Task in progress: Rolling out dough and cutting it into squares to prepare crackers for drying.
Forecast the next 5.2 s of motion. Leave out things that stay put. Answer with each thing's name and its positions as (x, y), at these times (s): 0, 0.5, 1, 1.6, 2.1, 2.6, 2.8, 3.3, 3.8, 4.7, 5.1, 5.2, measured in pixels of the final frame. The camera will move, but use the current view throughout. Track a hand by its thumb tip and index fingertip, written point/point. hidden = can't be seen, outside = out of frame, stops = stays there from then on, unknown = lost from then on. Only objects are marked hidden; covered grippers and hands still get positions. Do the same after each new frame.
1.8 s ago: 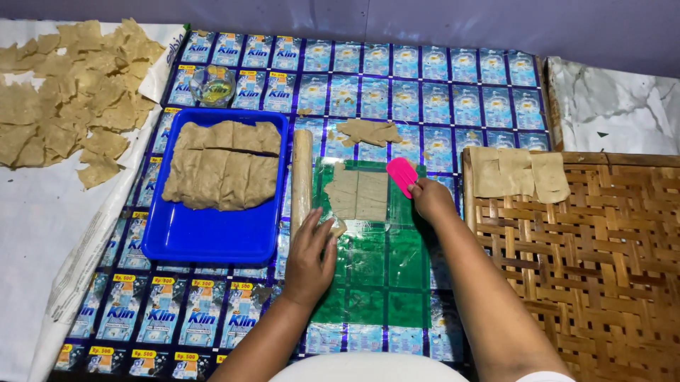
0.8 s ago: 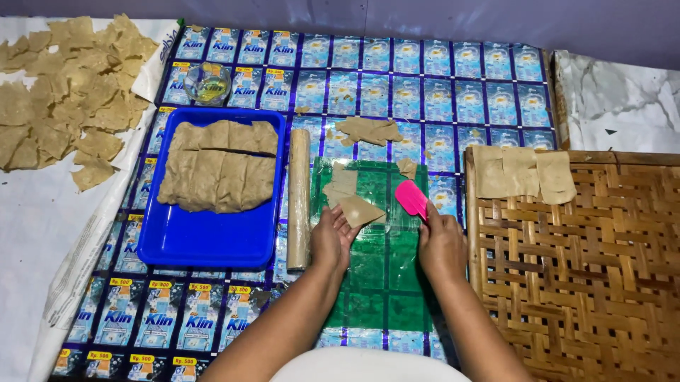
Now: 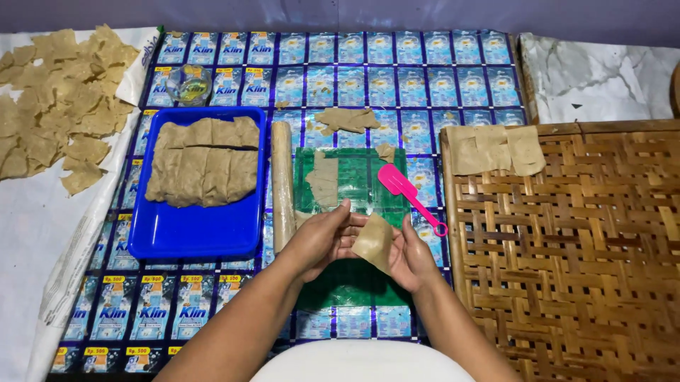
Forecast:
pink plastic spatula: (409, 196) (409, 196) (409, 196) (409, 196) (409, 196) (409, 196) (409, 196) (409, 192) (341, 206) (409, 152) (387, 135) (375, 135)
square piece of dough: (374, 242) (464, 245) (586, 143) (575, 145) (574, 146) (572, 146) (569, 138) stops
narrow dough strip: (323, 179) (323, 179) (323, 179) (323, 179) (323, 179) (323, 179) (323, 179) (323, 179) (323, 179) (346, 161) (332, 140) (333, 140)
crumpled dough scrap: (303, 219) (303, 219) (303, 219) (303, 219) (303, 219) (303, 219) (303, 219) (303, 219) (321, 206) (360, 170) hidden hidden
left hand: (346, 201)/(371, 223) (401, 207)/(406, 207) (397, 260)/(399, 233) (399, 259)/(400, 233) (398, 258)/(399, 231) (397, 256)/(397, 230) (398, 255)/(399, 230) (369, 243)/(374, 226) (300, 233)/(290, 207) (339, 193)/(354, 168) (326, 133)/(317, 112) (328, 133)/(321, 117)
right hand: (405, 217)/(374, 226) (501, 229)/(465, 229) (636, 134)/(592, 126) (624, 142)/(589, 136) (620, 136)/(583, 136) (620, 141)/(594, 146) (604, 165)/(613, 164) (422, 211)/(417, 192) (355, 221)/(349, 209) (415, 162)/(416, 164) (392, 140)/(398, 151) (379, 136)/(385, 148)

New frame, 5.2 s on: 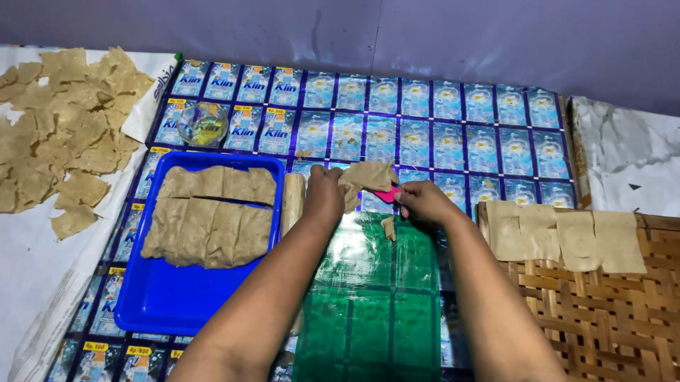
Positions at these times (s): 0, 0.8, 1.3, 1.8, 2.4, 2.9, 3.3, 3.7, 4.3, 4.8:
pink plastic spatula: (393, 194) (405, 232) (419, 241) (370, 280) (373, 318) stops
rolling pin: (293, 228) (293, 228) (293, 228) (299, 230) (373, 257) (378, 219) (379, 211) (381, 237) (379, 216) (380, 235)
large irregular dough piece: (368, 176) (376, 214) (381, 222) (378, 227) stops
left hand: (345, 188)/(339, 171) (357, 209)/(357, 188) (361, 246)/(375, 224) (302, 264)/(292, 227) (334, 290)/(345, 250) (367, 216)/(356, 178) (362, 188)/(353, 159) (357, 242)/(343, 208) (355, 191)/(347, 168) (350, 236)/(344, 206)
right hand: (398, 196)/(403, 209) (413, 262)/(410, 235) (433, 273)/(427, 242) (400, 302)/(375, 275) (390, 257)/(394, 232) (399, 206)/(411, 191) (401, 190)/(414, 165) (397, 247)/(426, 212) (404, 194)/(422, 172) (401, 241)/(425, 208)

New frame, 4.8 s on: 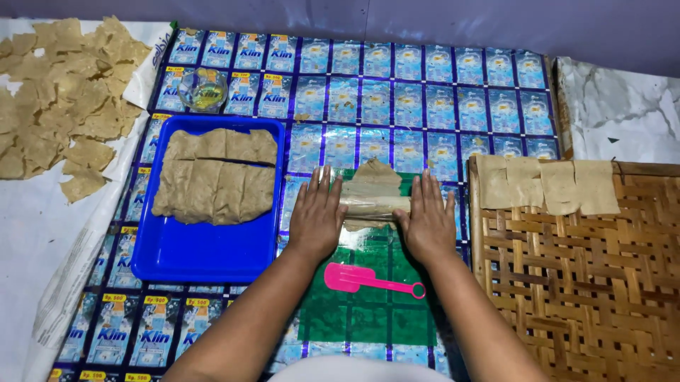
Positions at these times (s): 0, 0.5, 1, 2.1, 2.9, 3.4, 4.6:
rolling pin: (374, 208) (374, 221) (372, 226) (373, 222) (372, 217) (371, 220) (370, 250)
left hand: (345, 209)/(337, 179) (342, 238)/(334, 204) (340, 238)/(331, 206) (343, 238)/(330, 202) (343, 223)/(330, 191) (345, 229)/(329, 193) (339, 264)/(327, 233)
right hand: (396, 212)/(418, 179) (397, 242)/(420, 206) (394, 247)/(416, 211) (394, 243)/(421, 207) (395, 222)/(419, 190) (395, 228)/(420, 194) (395, 282)/(413, 246)

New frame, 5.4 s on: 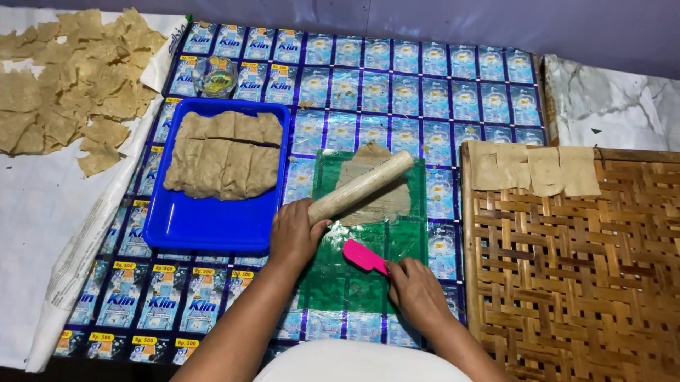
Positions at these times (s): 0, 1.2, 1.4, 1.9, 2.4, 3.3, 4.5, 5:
pink plastic spatula: (378, 264) (379, 279) (390, 273) (400, 211) (423, 215) hidden (456, 246) (456, 246)
rolling pin: (353, 192) (332, 171) (313, 172) (318, 173) (332, 174) (362, 178) (369, 212) (367, 189)
left hand: (330, 223)/(312, 201) (322, 217)/(310, 214) (311, 214)/(305, 209) (314, 217)/(306, 209) (325, 218)/(312, 208) (350, 190)/(342, 144) (338, 230)/(331, 195) (342, 175)/(331, 147)
right hand: (395, 285)/(388, 263) (387, 291)/(399, 271) (397, 290)/(409, 282) (396, 229)/(401, 224) (415, 251)/(425, 222) (388, 163)/(402, 136) (401, 244)/(421, 211) (388, 186)/(419, 160)

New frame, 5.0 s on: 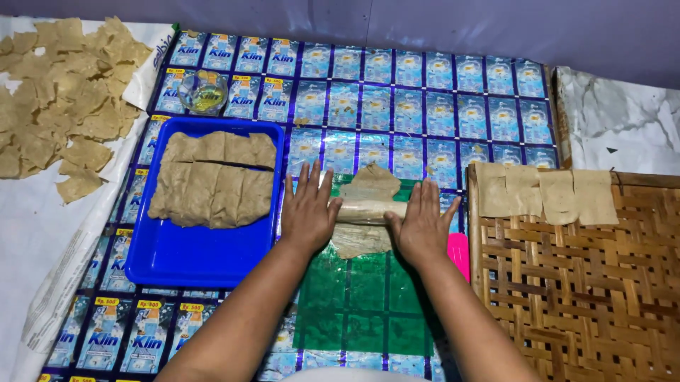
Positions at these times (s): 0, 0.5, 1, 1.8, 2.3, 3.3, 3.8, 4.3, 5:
pink plastic spatula: (459, 263) (459, 263) (459, 263) (459, 263) (459, 263) (446, 266) (446, 253) (437, 204) (403, 192)
rolling pin: (367, 212) (366, 192) (364, 225) (363, 232) (366, 247) (309, 202) (304, 216) stops
left hand: (340, 199)/(328, 169) (337, 151)/(323, 119) (330, 213)/(325, 194) (331, 217)/(324, 190) (331, 259)/(323, 226) (322, 254)/(293, 233) (315, 271)/(315, 246) stops
right hand: (389, 209)/(421, 181) (392, 162)/(412, 133) (392, 229)/(407, 201) (388, 229)/(410, 197) (392, 265)/(415, 231) (453, 283)/(451, 274) (454, 276)/(454, 263) (435, 204)/(432, 199) (396, 197)/(395, 191)

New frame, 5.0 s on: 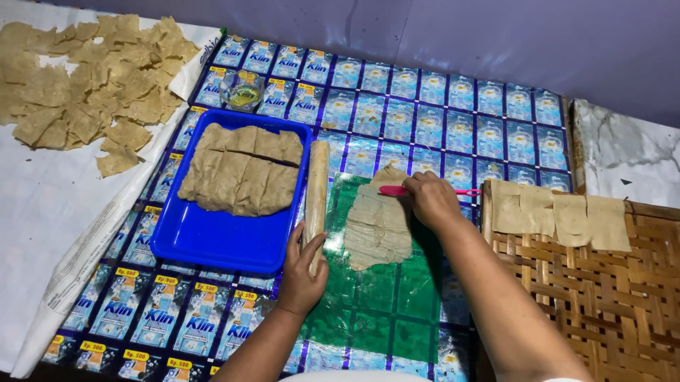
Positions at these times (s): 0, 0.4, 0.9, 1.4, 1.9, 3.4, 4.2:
pink plastic spatula: (414, 191) (393, 191) (450, 254) (428, 249) (382, 243) (402, 258) (406, 225)
right hand: (407, 195)/(406, 189) (386, 193)/(384, 186) (448, 258)/(443, 249) (422, 255)/(420, 248) (369, 252)/(374, 246) (395, 260)/(405, 261) (401, 216)/(411, 217)

